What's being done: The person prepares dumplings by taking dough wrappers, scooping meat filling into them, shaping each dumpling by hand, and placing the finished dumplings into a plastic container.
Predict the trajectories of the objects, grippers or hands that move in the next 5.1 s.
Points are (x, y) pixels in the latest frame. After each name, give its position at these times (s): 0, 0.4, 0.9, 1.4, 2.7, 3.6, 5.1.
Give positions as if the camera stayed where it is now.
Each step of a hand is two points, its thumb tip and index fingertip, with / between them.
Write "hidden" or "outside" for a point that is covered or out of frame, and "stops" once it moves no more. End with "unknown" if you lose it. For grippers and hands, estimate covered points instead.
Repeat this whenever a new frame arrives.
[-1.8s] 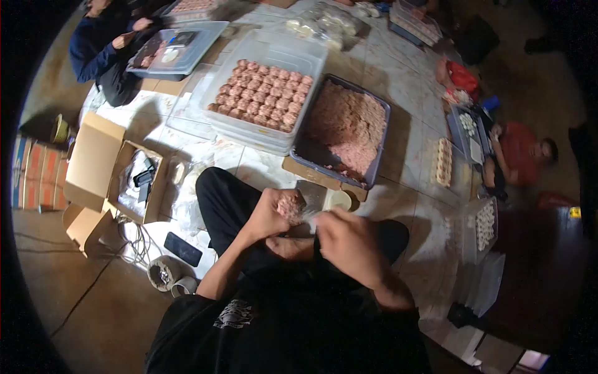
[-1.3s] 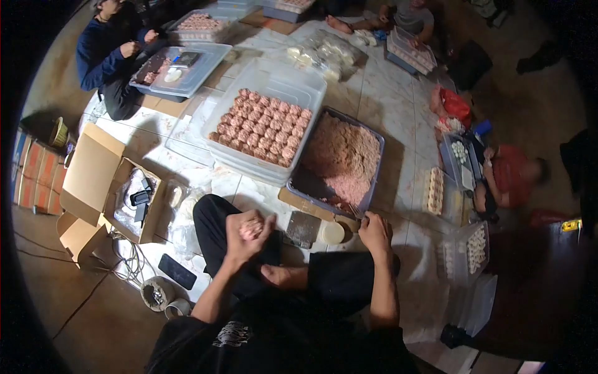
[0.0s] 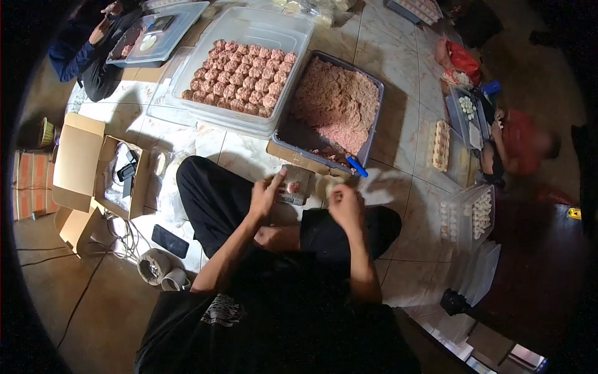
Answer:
metal fork with blue handle: (351, 160) (340, 148) (319, 151) (304, 177) (344, 153) (348, 154) (336, 150)
open-topped meat dumpling: (326, 189) (284, 192) (268, 185) (286, 164) (258, 179) (273, 170) (248, 179)
left hand: (284, 171)/(288, 179) (284, 173)/(295, 174) (264, 168)/(275, 163) (255, 146)/(296, 143) (246, 166)/(263, 162) (265, 156)/(275, 159) (240, 164)/(258, 166)
right hand: (326, 194)/(328, 194) (345, 154)/(349, 150) (321, 158)/(322, 163) (309, 188)/(303, 177) (351, 156)/(350, 153) (353, 150)/(352, 149) (339, 151)/(340, 150)

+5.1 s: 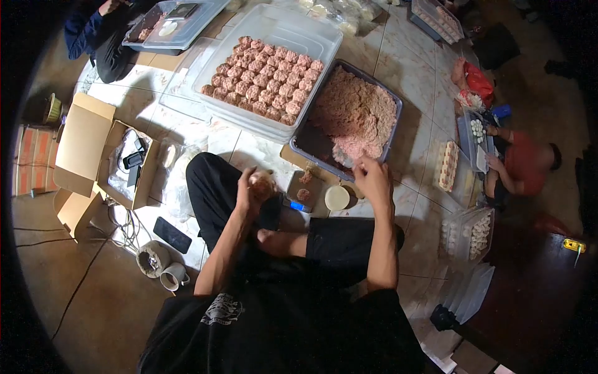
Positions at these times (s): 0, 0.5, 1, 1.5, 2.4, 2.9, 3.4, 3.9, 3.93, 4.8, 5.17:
metal fork with blue handle: (353, 165) (316, 183) (309, 194) (306, 191) (344, 166) (337, 206) (350, 208) (348, 213) (339, 215) (331, 208) (371, 158)
open-topped meat dumpling: (262, 183) (296, 183) (283, 177) (291, 189) (317, 207) (318, 199) (295, 194) (302, 200) (308, 205) (308, 193) (307, 183)
left hand: (255, 167)/(273, 171) (296, 171)/(301, 173) (253, 159)/(288, 163) (266, 166)/(296, 174) (314, 202)/(319, 187) (329, 207)/(324, 192) (332, 225)/(311, 187) (332, 214)/(323, 190) (333, 215)/(324, 194) (312, 200)/(306, 188) (320, 197)/(309, 191)
right hand: (356, 166)/(357, 165) (321, 189)/(322, 186) (313, 198)/(314, 197) (312, 202)/(314, 199) (337, 191)/(342, 199) (341, 209)/(340, 208) (353, 225)/(354, 220) (344, 227)/(340, 222) (340, 226)/(337, 223) (337, 224)/(340, 224) (365, 172)/(365, 173)

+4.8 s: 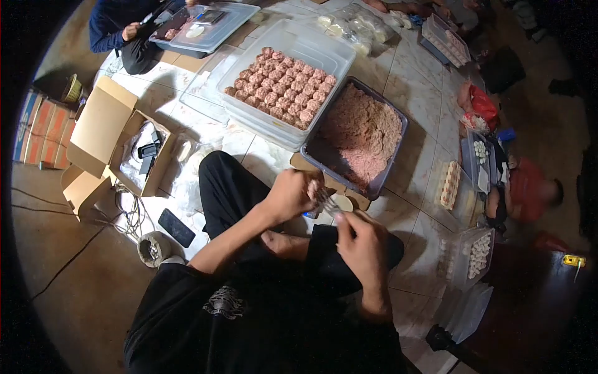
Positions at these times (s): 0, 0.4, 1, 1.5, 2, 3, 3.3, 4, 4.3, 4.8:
metal fork with blue handle: (335, 210) (376, 170) (336, 207) (333, 208) (334, 206) (365, 176) stops
open-topped meat dumpling: hidden hidden hidden hidden hidden (319, 78) (325, 76) (335, 73) stops
open-topped meat dumpling: (315, 191) (314, 182) (317, 196) (313, 193) (314, 191) (313, 199) (307, 197) (302, 191) (333, 53) (337, 59)
left hand: (318, 198)/(314, 186) (326, 195)/(316, 190) (323, 213)/(327, 198) (326, 203)/(322, 190) (322, 200)/(319, 193) (307, 207)/(315, 193) (313, 207)/(310, 180) (274, 162)/(276, 167) (276, 162)/(279, 166) (293, 171)/(291, 173)
right hand: (340, 216)/(343, 218) (369, 178)/(369, 179) (341, 215)/(345, 212) (334, 216)/(338, 216) (337, 213)/(342, 214) (320, 79)/(317, 69) (314, 59)/(329, 64) (300, 201)/(298, 195) (334, 57)/(331, 47) (329, 59)/(331, 44)

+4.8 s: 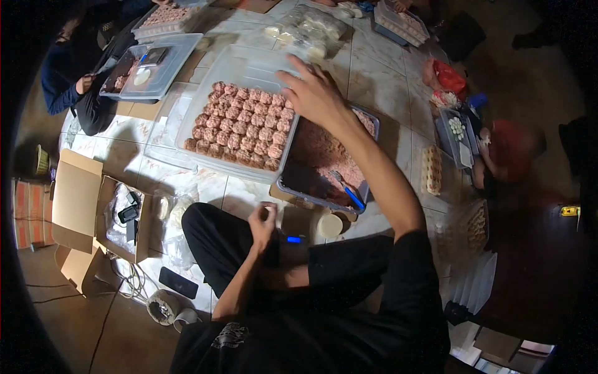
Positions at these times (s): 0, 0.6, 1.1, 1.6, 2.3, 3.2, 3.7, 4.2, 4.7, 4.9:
metal fork with blue handle: (348, 190) (347, 183) (348, 191) (347, 203) (317, 222) (325, 226) (362, 221) (379, 209) (358, 236) (342, 256)
open-topped meat dumpling: hidden hidden (328, 224) (316, 194) (292, 206) (316, 234) (336, 226) (312, 219) (308, 234) (308, 238)
left hand: (275, 206)/(273, 209) (330, 238)/(329, 232) (334, 232)/(337, 228) (305, 184)/(321, 184) (261, 194)/(296, 195) (308, 222)/(319, 218) (321, 215)/(321, 212) (328, 222)/(321, 215) (319, 243)/(317, 229) (330, 250)/(321, 232)
right hand: (285, 89)/(283, 70) (352, 186)/(351, 184) (357, 193)/(356, 191) (349, 208)/(346, 198) (320, 227)/(320, 223) (330, 231)/(330, 221) (363, 232)/(365, 228) (376, 215)/(377, 207) (356, 239)/(353, 235) (345, 258)/(344, 250)

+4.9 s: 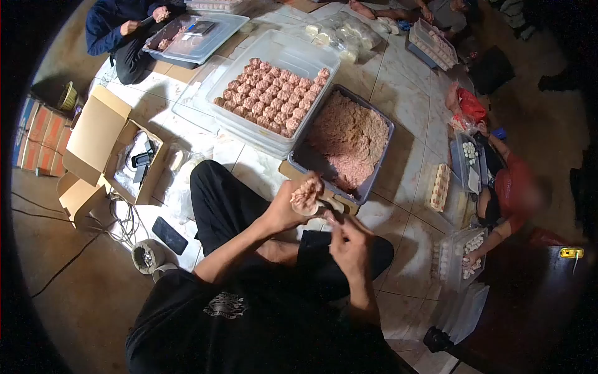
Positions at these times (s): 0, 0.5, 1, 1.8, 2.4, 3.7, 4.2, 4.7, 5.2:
metal fork with blue handle: (334, 222) (335, 224) (341, 223) (332, 214) (337, 181) (334, 186) (335, 182) (335, 179) (329, 199)
open-topped meat dumpling: (306, 195) (310, 206) (305, 184) (312, 192) (295, 182) (300, 180) (314, 171) (300, 172) (310, 190)
left hand: (324, 212)/(318, 192) (327, 220)/(326, 201) (330, 209)/(312, 194) (308, 199)/(310, 184) (317, 194)/(308, 184) (306, 189)/(298, 183) (321, 180)/(321, 164) (314, 182)/(309, 174) (317, 202)/(311, 194)
right hand: (336, 223)/(337, 215) (334, 227)/(334, 223) (344, 228)/(345, 222) (336, 215)/(339, 218) (340, 192)/(342, 189) (337, 187)/(340, 188) (339, 179)/(342, 181) (335, 189)/(332, 188) (332, 207)/(336, 205)

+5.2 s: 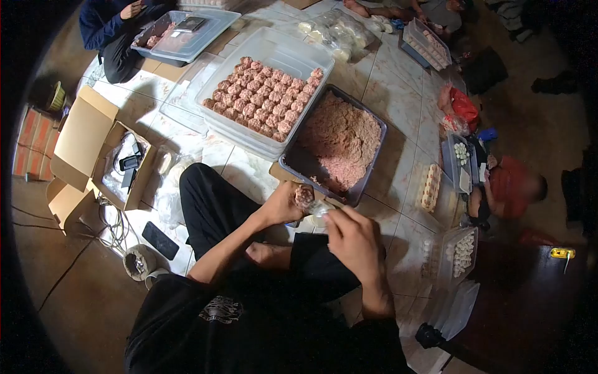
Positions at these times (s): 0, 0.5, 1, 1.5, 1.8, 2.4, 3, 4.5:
metal fork with blue handle: (324, 209) (325, 216) (328, 219) (358, 188) (343, 200) (328, 218) (322, 216) (352, 192)
open-topped meat dumpling: (304, 196) (303, 200) (303, 196) (299, 179) (288, 185) (306, 201) (304, 200) (267, 175)
left hand: (310, 208)/(305, 200) (304, 207)/(302, 190) (318, 201)/(309, 192) (312, 194)/(299, 185) (306, 193)/(295, 185) (315, 205)/(308, 199) (310, 208)/(313, 194) (286, 173)/(271, 176)
right hand: (328, 218)/(332, 215) (332, 220)/(335, 220) (333, 223)/(337, 227) (362, 193)/(362, 191) (347, 211)/(346, 210) (336, 223)/(339, 225) (333, 222)/(336, 221) (354, 188)/(354, 186)

